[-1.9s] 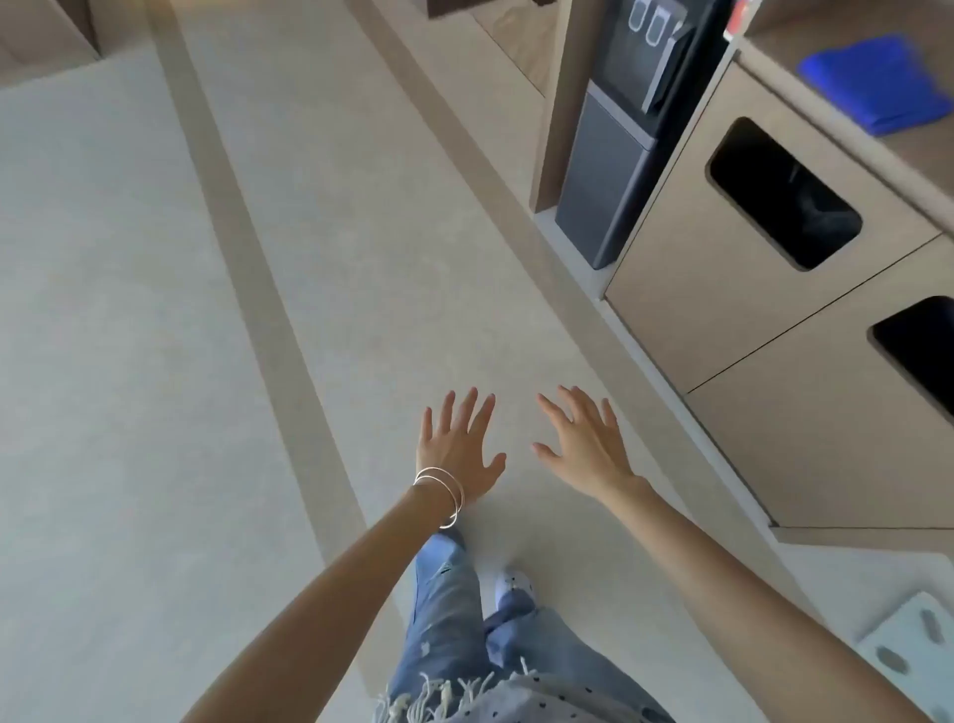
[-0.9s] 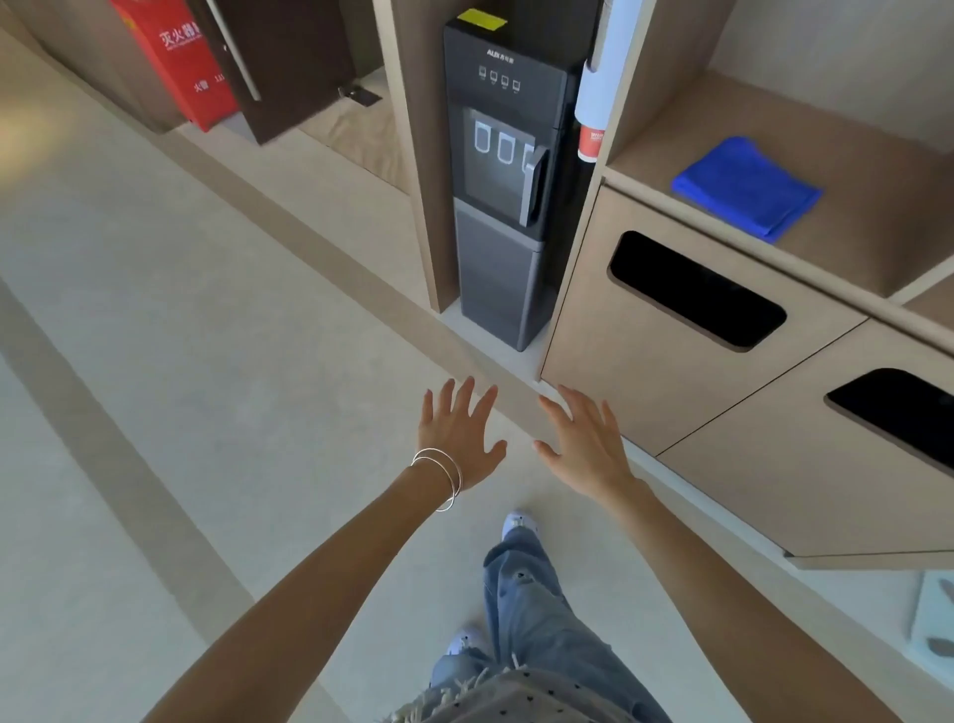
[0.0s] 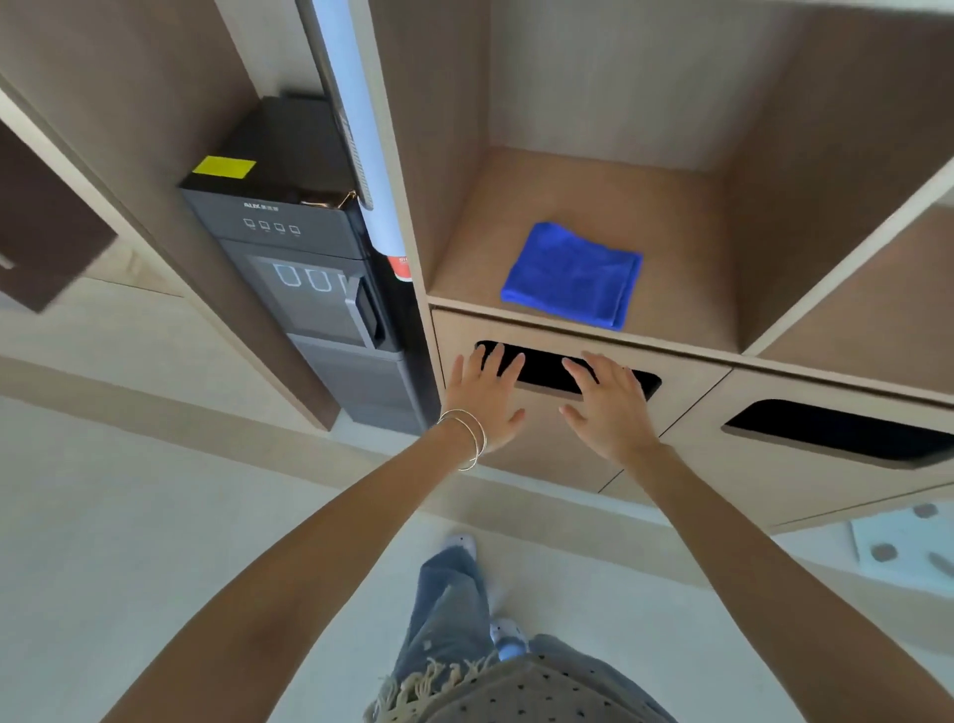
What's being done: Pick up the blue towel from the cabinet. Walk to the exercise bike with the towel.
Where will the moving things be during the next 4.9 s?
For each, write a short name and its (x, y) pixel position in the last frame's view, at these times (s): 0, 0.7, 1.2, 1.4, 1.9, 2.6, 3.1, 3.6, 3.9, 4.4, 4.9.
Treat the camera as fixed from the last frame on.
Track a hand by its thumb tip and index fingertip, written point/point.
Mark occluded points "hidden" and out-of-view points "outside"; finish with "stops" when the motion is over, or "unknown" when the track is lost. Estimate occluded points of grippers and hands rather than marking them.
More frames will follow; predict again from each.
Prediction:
blue towel: (572, 276) (572, 276) (576, 271) (570, 285) (577, 296) (524, 301) (391, 414) outside outside outside outside
left hand: (523, 403)/(518, 348) (541, 306)/(548, 253) (533, 299)/(538, 263) (531, 322)/(533, 283) (550, 318)/(545, 270) (473, 392)/(449, 345) (354, 520)/(304, 478) outside outside outside unknown
right hand: (562, 401)/(569, 354) (575, 302)/(592, 262) (553, 304)/(562, 261) (550, 336)/(554, 283) (553, 337)/(552, 276) (502, 327)/(500, 300) (383, 452)/(377, 423) outside outside outside outside

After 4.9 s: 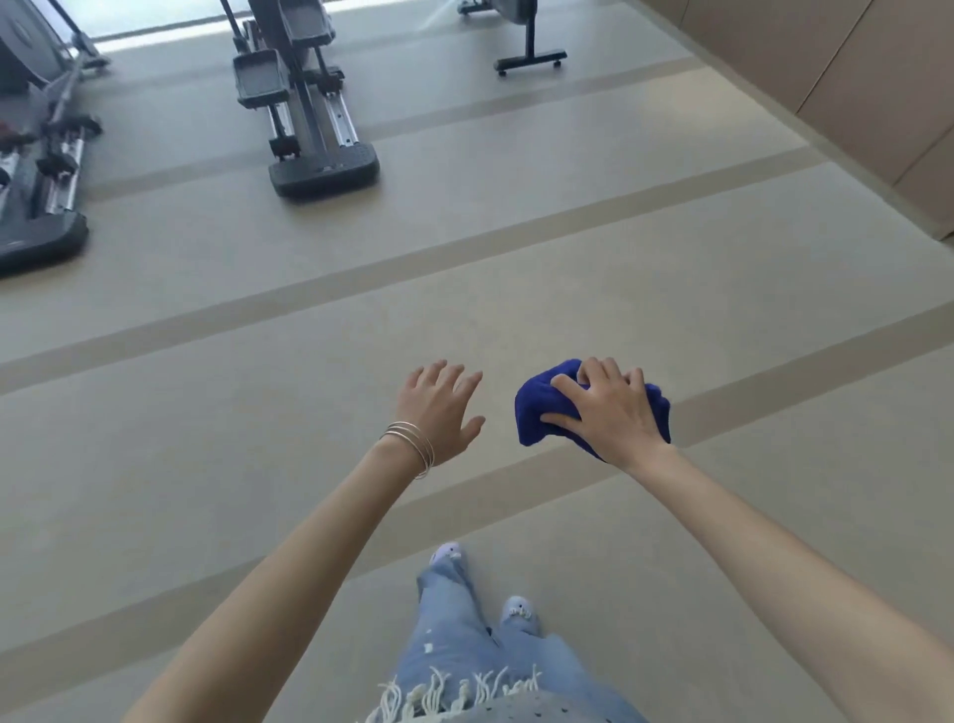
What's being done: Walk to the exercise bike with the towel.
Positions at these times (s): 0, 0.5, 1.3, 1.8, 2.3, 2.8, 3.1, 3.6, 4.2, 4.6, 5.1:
blue towel: (589, 408) (492, 268) (476, 153) (512, 86) (494, 26) (485, 5) (500, 15) outside outside outside outside
left hand: (482, 412)/(476, 364) (406, 270)/(396, 235) (410, 152)/(405, 129) (450, 94)/(449, 73) (442, 30)/(441, 13) (440, 13)/(438, 2) (450, 31)/(448, 25) (475, 2)/outside outside outside outside
right hand: (551, 413)/(574, 396) (460, 274)/(479, 260) (448, 158)/(464, 149) (487, 86)/(501, 81) (471, 27)/(484, 24) (465, 5)/(477, 3) (481, 16)/(490, 15) outside outside outside outside

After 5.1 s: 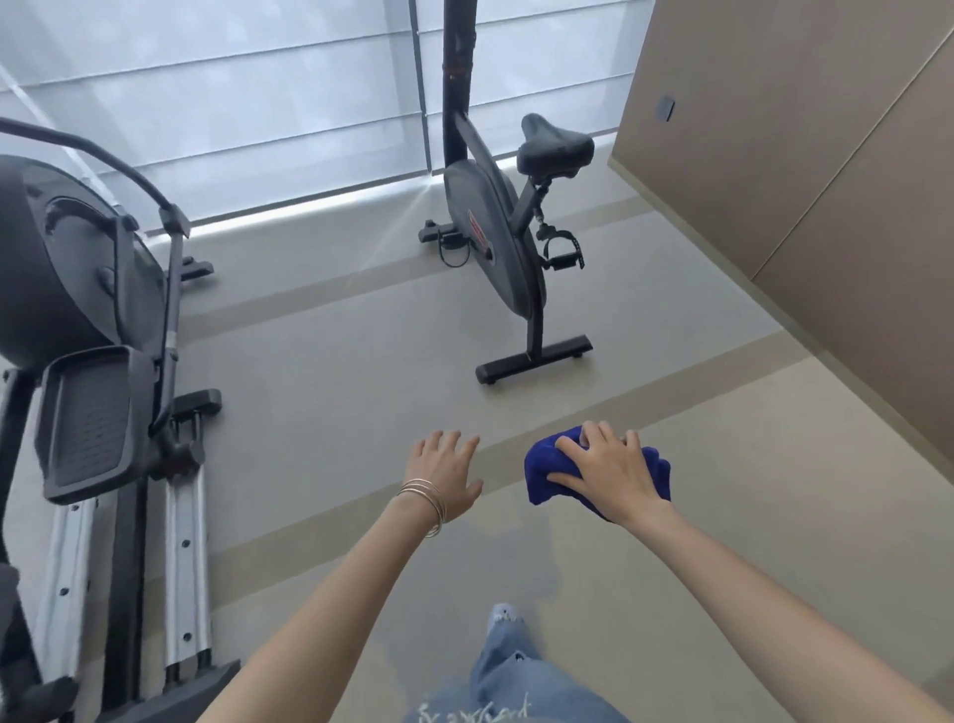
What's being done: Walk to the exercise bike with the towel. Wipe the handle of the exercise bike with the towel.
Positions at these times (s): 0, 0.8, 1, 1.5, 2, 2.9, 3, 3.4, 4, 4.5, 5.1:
blue towel: (593, 470) (558, 266) (543, 224) (532, 150) (500, 100) (463, 6) outside outside outside outside outside
left hand: (480, 474)/(472, 430) (484, 267)/(481, 241) (475, 231)/(472, 206) (475, 171)/(469, 150) (459, 119)/(453, 99) (422, 15)/outside outside outside outside stops
right hand: (551, 469)/(567, 448) (531, 272)/(545, 260) (518, 230)/(530, 219) (508, 153)/(515, 145) (486, 102)/(492, 94) (448, 7)/outside outside outside outside outside outside

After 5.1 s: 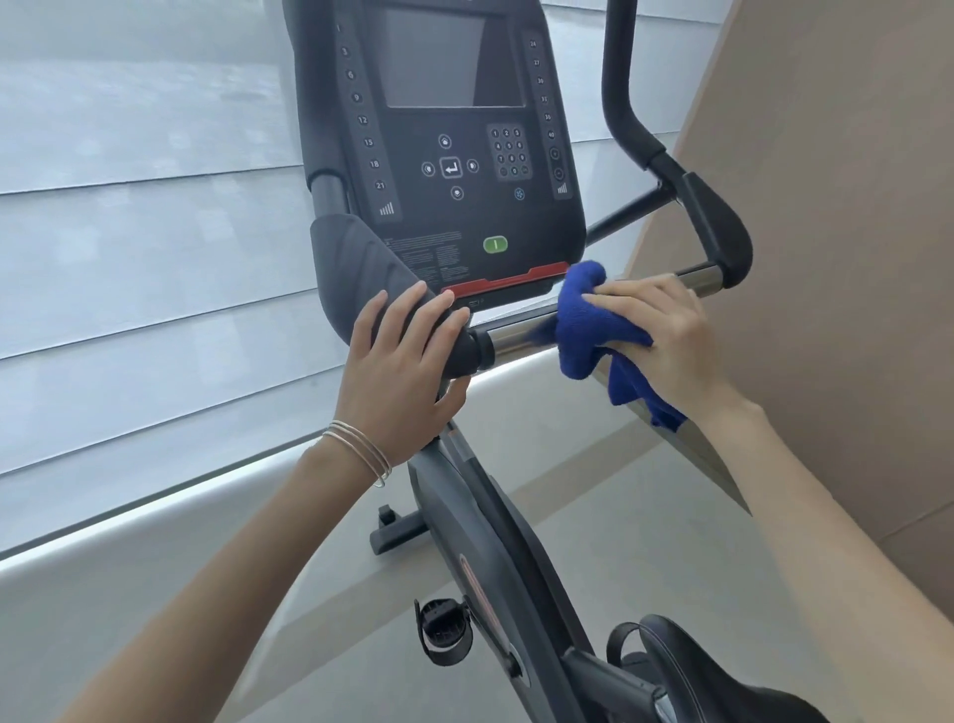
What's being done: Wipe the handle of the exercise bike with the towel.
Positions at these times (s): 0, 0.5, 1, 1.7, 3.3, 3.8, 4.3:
blue towel: (611, 343) (560, 321) (589, 407) (504, 419) (530, 420) (557, 335) (605, 437)
right hand: (608, 327)/(593, 294) (515, 323)/(506, 311) (609, 375)/(608, 381) (533, 375)/(513, 368) (549, 365)/(553, 362) (543, 337)/(508, 308) (608, 417)/(600, 400)

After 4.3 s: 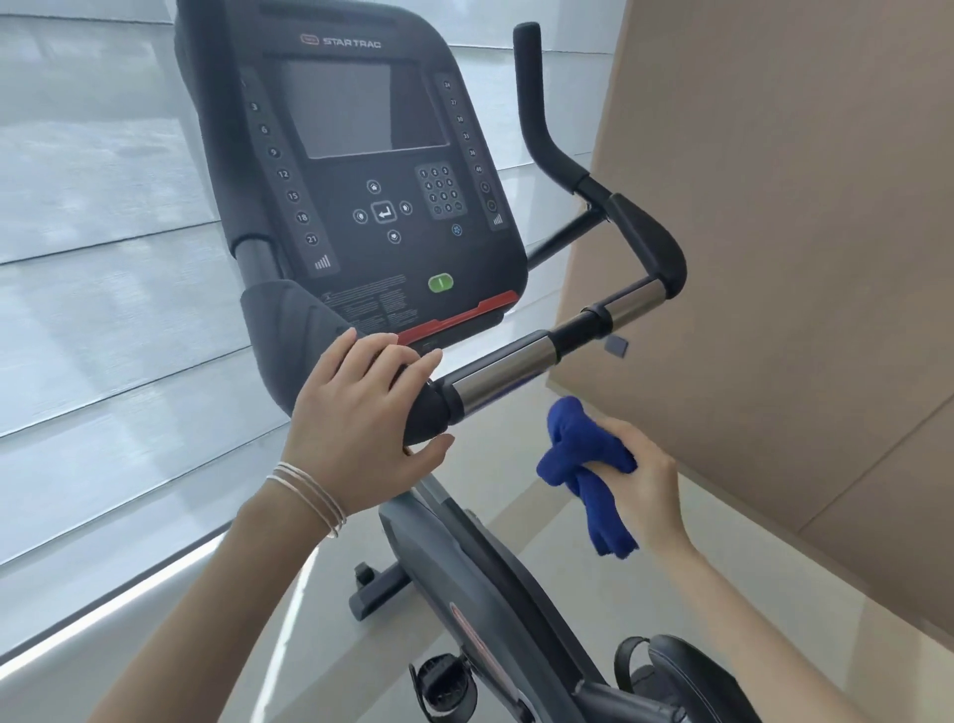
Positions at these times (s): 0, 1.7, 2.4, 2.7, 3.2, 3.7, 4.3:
blue towel: (587, 470) (434, 470) (549, 332) (532, 360) (564, 404) (481, 456) (681, 355)
left hand: (447, 432)/(428, 365) (450, 425)/(421, 348) (447, 430)/(412, 344) (447, 431)/(411, 354) (450, 425)/(412, 355) (449, 426)/(405, 361) (523, 385)/(497, 341)
right hand: (586, 447)/(576, 432) (395, 511)/(448, 472) (525, 346)/(499, 325) (497, 367)/(484, 355) (556, 399)/(557, 364) (508, 393)/(499, 407) (681, 361)/(662, 324)

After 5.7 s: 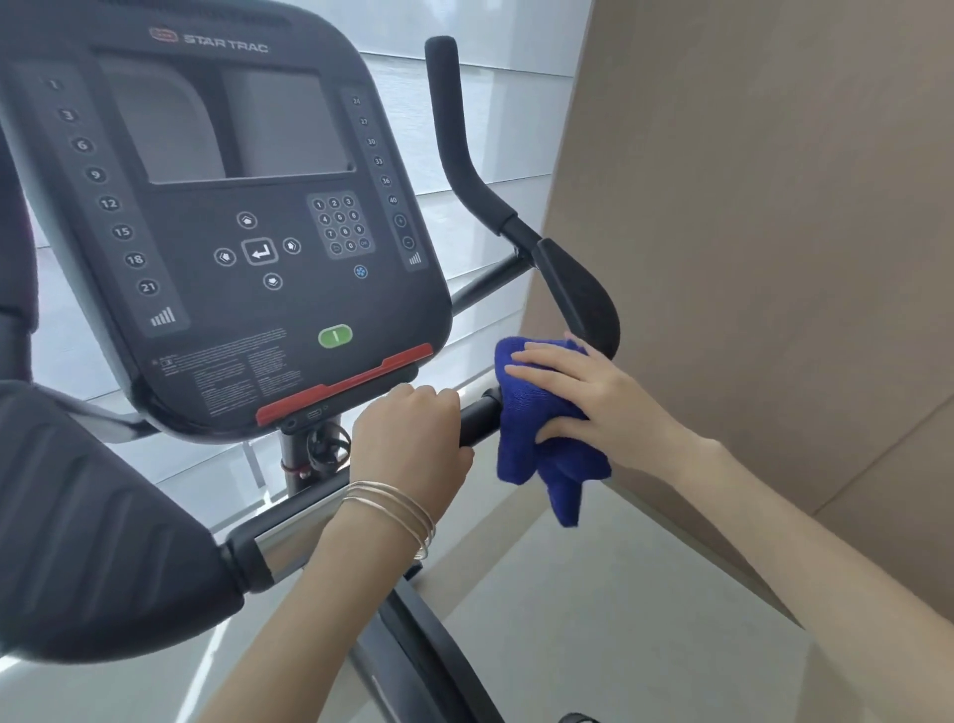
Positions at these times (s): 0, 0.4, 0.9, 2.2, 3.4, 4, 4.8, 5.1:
blue towel: (547, 420) (560, 398) (564, 395) (570, 411) (490, 489) (577, 468) (565, 406) (568, 383)
left hand: (465, 421)/(445, 417) (481, 419)/(461, 403) (484, 417)/(461, 404) (484, 421)/(462, 403) (443, 465)/(426, 424) (484, 538)/(495, 489) (487, 465)/(482, 401) (467, 466)/(447, 400)
right hand: (536, 419)/(513, 370) (543, 429)/(533, 355) (569, 389)/(523, 359) (585, 408)/(544, 375) (495, 478)/(458, 445) (591, 478)/(568, 418) (567, 362)/(530, 343) (536, 385)/(492, 310)

